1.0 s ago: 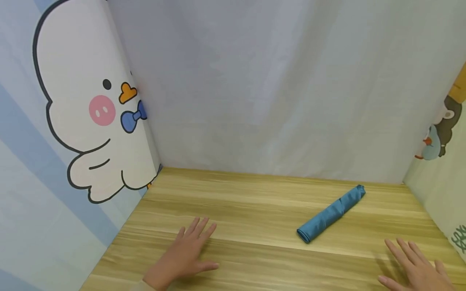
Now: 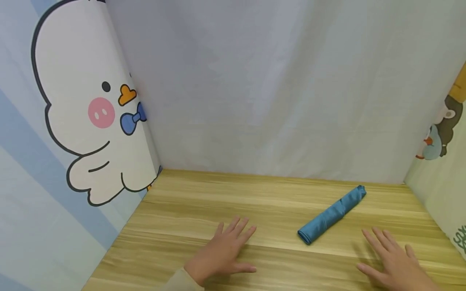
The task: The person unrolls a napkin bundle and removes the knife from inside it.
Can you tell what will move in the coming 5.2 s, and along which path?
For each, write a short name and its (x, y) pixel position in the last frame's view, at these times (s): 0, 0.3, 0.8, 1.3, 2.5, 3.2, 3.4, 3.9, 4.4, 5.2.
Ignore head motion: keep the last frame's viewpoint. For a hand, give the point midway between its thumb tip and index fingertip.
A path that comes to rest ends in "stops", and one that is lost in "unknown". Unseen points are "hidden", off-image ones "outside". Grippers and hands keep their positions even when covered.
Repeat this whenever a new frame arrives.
blue satin napkin bundle: (333, 214) (333, 214) (333, 214) (332, 213) (334, 212) (332, 214) (330, 215) (326, 219) (319, 224) (316, 229)
left hand: (253, 241) (267, 241) (293, 244) (310, 248) (314, 242) (311, 245) (310, 248) (308, 257) (306, 266) (303, 277)
right hand: (348, 239) (344, 235) (336, 219) (327, 204) (328, 203) (325, 206) (323, 207) (318, 211) (313, 214) (308, 219)

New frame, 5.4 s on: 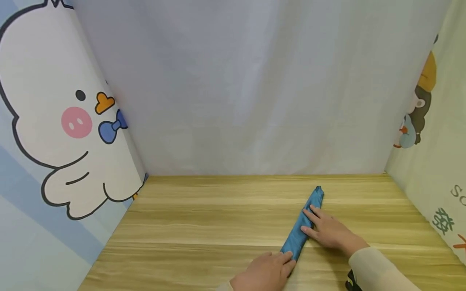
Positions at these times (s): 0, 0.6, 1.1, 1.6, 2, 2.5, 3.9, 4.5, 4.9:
blue satin napkin bundle: (302, 225) (303, 228) (304, 228) (300, 228) (291, 229) (281, 230) (273, 231) stops
left hand: (291, 272) (291, 228) (294, 232) (291, 234) (284, 236) (275, 238) (271, 243) (270, 240) (260, 219)
right hand: (295, 215) (303, 201) (303, 203) (297, 203) (286, 202) (274, 202) (261, 203) (261, 202) (277, 201)

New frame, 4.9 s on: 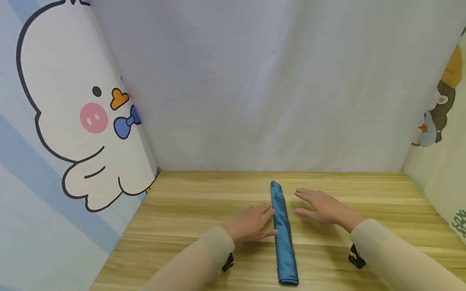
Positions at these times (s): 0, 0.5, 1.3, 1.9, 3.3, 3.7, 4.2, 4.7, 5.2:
left hand: (272, 216) (275, 207) (282, 211) unknown
right hand: (289, 199) (291, 221) (286, 242) (284, 245) (282, 242) (283, 245) (281, 241) (283, 243) (285, 245)

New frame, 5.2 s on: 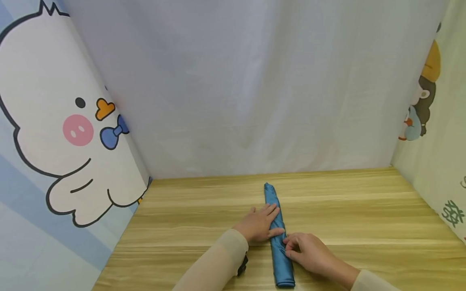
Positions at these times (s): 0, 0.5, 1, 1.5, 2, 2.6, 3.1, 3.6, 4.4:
right hand: (280, 248) (279, 245) (280, 244) (280, 246) (282, 251) (283, 249) (285, 247) (285, 248) (294, 253)

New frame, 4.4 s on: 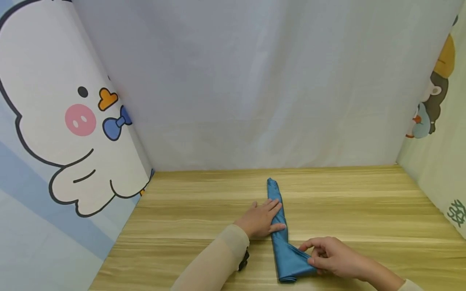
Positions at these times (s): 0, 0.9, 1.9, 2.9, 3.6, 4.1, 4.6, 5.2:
blue satin napkin bundle: (281, 236) (280, 234) (277, 233) (276, 230) (268, 230) (258, 228) (250, 229) (251, 229)
right hand: (296, 249) (280, 251) (274, 239) (267, 243) (258, 246) (246, 246) (239, 246) (242, 245)

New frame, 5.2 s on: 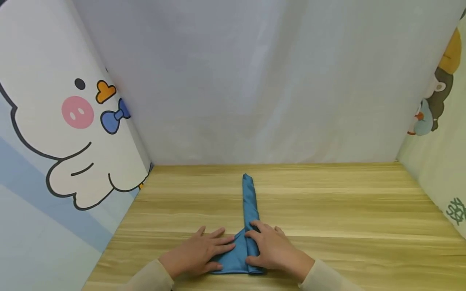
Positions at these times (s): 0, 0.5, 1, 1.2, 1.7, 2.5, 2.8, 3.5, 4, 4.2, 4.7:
blue satin napkin bundle: (249, 225) (252, 225) (253, 225) (253, 225) (254, 225) (253, 222) (254, 222) (256, 221) (258, 221) stops
left hand: (228, 249) (228, 249) (228, 250) (232, 246) (241, 243) stops
right hand: (240, 240) (244, 239) (247, 239) (247, 239) (246, 237) (243, 234) (245, 234) (247, 234) (250, 234) stops

